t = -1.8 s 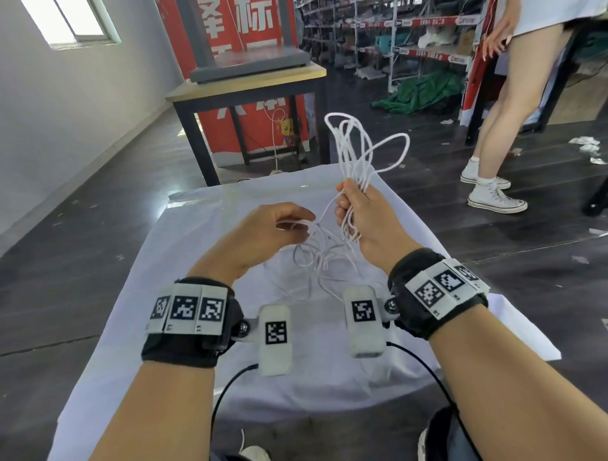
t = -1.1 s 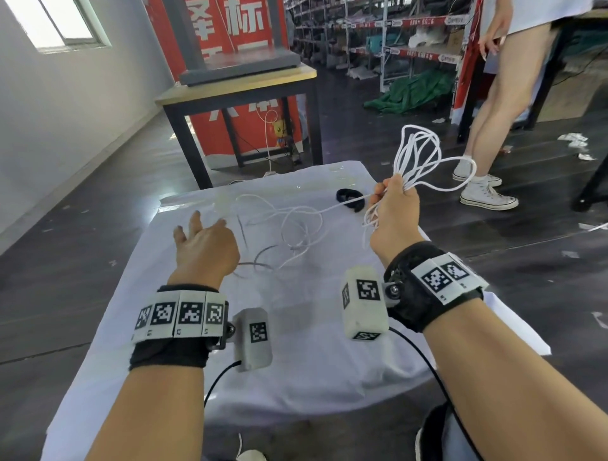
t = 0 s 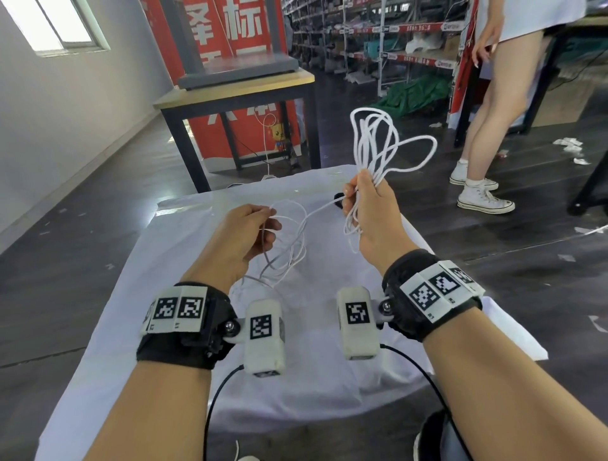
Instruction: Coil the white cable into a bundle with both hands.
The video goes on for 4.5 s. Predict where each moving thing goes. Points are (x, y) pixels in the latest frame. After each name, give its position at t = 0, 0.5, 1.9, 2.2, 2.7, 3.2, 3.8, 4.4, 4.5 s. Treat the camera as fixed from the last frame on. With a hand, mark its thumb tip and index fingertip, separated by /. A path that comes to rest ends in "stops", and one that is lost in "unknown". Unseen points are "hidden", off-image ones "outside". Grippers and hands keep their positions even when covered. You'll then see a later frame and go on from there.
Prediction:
white cable: (369, 173) (299, 222) (300, 224) (278, 223) (222, 206) (234, 196) (285, 210) (264, 209) (266, 210)
left hand: (265, 211)/(276, 213) (242, 211)/(252, 204) (311, 222)/(311, 232) (276, 212)/(283, 215) (214, 187)/(224, 192) (239, 184)/(252, 192) (297, 207)/(300, 225) (261, 180)/(272, 194) (258, 179)/(270, 191)
right hand: (365, 173)/(355, 186) (300, 231)/(302, 245) (299, 243)/(299, 262) (286, 245)/(285, 255) (343, 270)/(350, 286) (347, 240)/(341, 253) (310, 187)/(306, 192) (283, 204)/(277, 221) (277, 216)/(272, 226)

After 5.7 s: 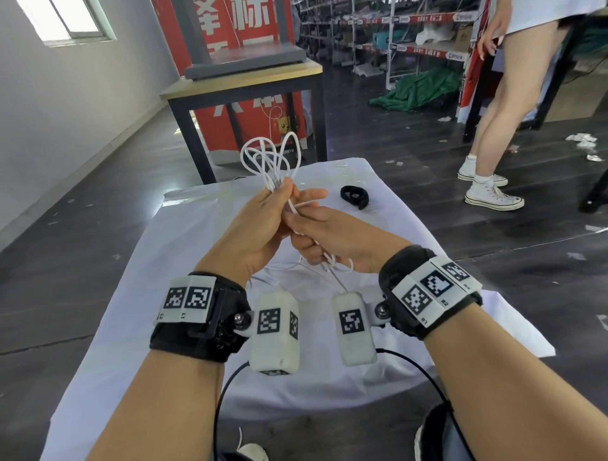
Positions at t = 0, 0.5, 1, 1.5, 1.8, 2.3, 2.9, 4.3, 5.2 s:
white cable: (285, 195) (383, 159) (340, 198) (299, 222) (295, 230) (282, 212) (279, 215) (350, 177) (364, 166)
left hand: (292, 178)/(306, 197) (337, 226)/(345, 244) (269, 188)/(282, 194) (254, 176)/(265, 181) (250, 177)/(256, 184) (235, 170)/(252, 180) (231, 153)/(242, 156) (274, 199)/(286, 206) (308, 219)/(310, 210)
right hand: (284, 211)/(287, 228) (375, 157)/(366, 174) (338, 204)/(338, 219) (302, 223)/(310, 245) (291, 212)/(307, 248) (290, 203)/(300, 235) (274, 223)/(272, 244) (350, 170)/(339, 191) (364, 160)/(352, 184)

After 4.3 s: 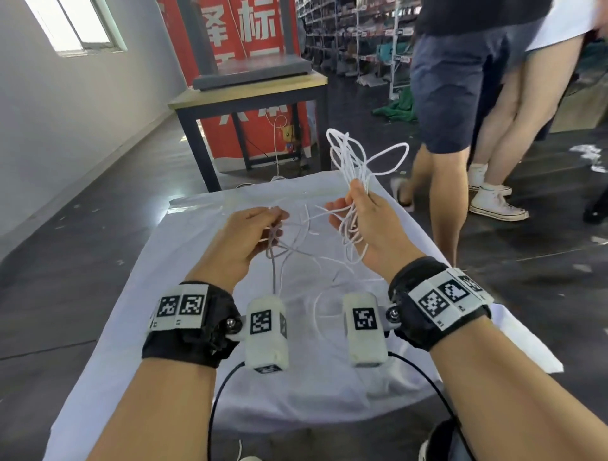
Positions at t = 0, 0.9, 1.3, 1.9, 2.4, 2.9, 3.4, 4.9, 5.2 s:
white cable: (355, 188) (369, 177) (419, 174) (385, 165) (412, 172) (325, 234) (302, 233) (367, 183) (382, 185)
left hand: (280, 208)/(291, 215) (312, 229)/(315, 220) (244, 228)/(263, 239) (285, 222)/(300, 209) (329, 259)/(332, 263) (321, 234)/(330, 232) (266, 195)/(269, 195) (255, 222)/(258, 224) (270, 236)/(282, 217)
right hand: (354, 181)/(344, 202) (369, 171)/(357, 194) (417, 171)/(399, 192) (384, 163)/(370, 187) (406, 168)/(391, 189) (317, 226)/(321, 249) (302, 236)/(319, 257) (372, 176)/(368, 195) (390, 178)/(379, 195)

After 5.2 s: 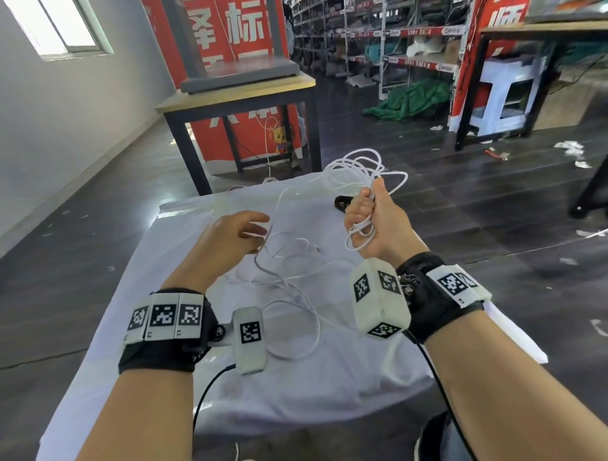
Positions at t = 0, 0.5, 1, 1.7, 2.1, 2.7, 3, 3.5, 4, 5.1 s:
white cable: (369, 185) (388, 182) (397, 184) (383, 176) (317, 190) (309, 192) (307, 195) (299, 202) (286, 229) (351, 184)
left hand: (260, 238)/(271, 220) (263, 258)/(269, 238) (270, 276)/(257, 277) (235, 226)/(252, 228) (279, 206)/(271, 193) (266, 204)/(265, 210) (229, 166)/(257, 176) (226, 179)/(262, 184) (256, 195)/(268, 192) (302, 220)/(310, 225)
right hand: (376, 179)/(366, 195) (399, 177)/(383, 193) (409, 178)/(391, 195) (392, 170)/(376, 192) (323, 182)/(326, 211) (315, 189)/(321, 221) (312, 195)/(316, 223) (300, 205)/(307, 236) (288, 228)/(289, 256) (344, 185)/(345, 205)

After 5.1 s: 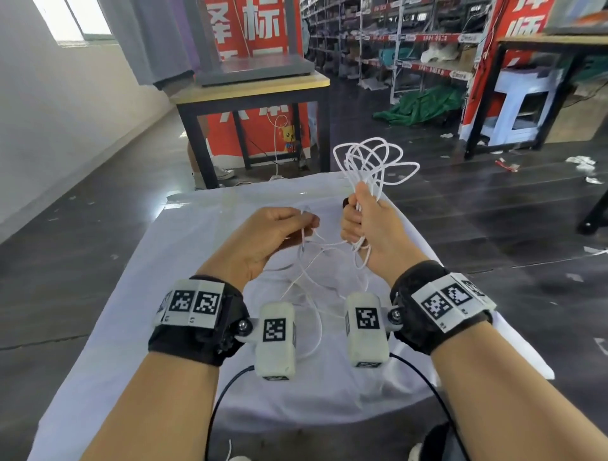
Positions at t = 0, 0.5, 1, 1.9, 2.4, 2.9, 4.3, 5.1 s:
white cable: (365, 185) (319, 212) (304, 258) (308, 227) (305, 212) (219, 184) (294, 215) (315, 217)
left hand: (312, 219)/(320, 224) (263, 198)/(267, 194) (309, 197)/(326, 194) (312, 222)/(317, 236) (303, 207)/(317, 214) (220, 173)/(222, 177) (292, 200)/(302, 206) (326, 218)/(328, 226)
right hand: (356, 186)/(357, 207) (311, 219)/(326, 240) (295, 265)/(313, 279) (296, 250)/(300, 261) (312, 211)/(306, 223) (364, 224)/(360, 214) (300, 221)/(289, 230) (306, 232)/(301, 246)

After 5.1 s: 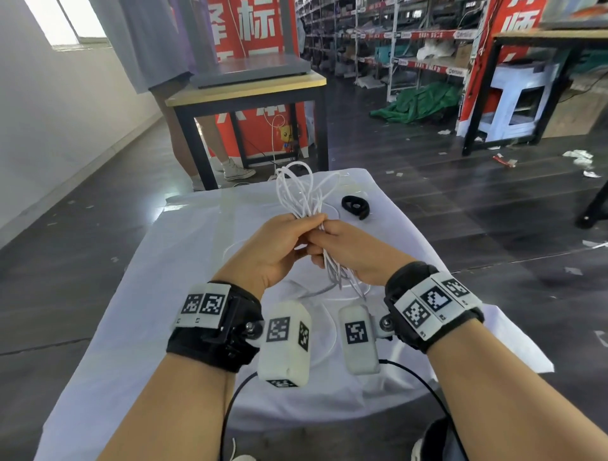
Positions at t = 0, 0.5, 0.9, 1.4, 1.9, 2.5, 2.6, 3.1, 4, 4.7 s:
white cable: (313, 217) (296, 238) (288, 243) (312, 203) (382, 189) (389, 186) (391, 187) (322, 242) (292, 227) (290, 235)
left hand: (325, 217)/(327, 225) (275, 187)/(293, 195) (248, 182)/(266, 201) (275, 180)/(268, 181) (322, 223)/(330, 245) (304, 233)/(304, 229) (297, 230)/(289, 235) (286, 200)/(302, 202) (253, 183)/(267, 201) (257, 187)/(254, 179)
right hand: (305, 231)/(300, 245) (287, 252)/(290, 265) (283, 259)/(291, 268) (309, 212)/(303, 224) (374, 188)/(368, 192) (380, 192)/(371, 199) (381, 191)/(375, 198) (322, 237)/(321, 251) (303, 226)/(310, 248) (292, 245)/(286, 260)

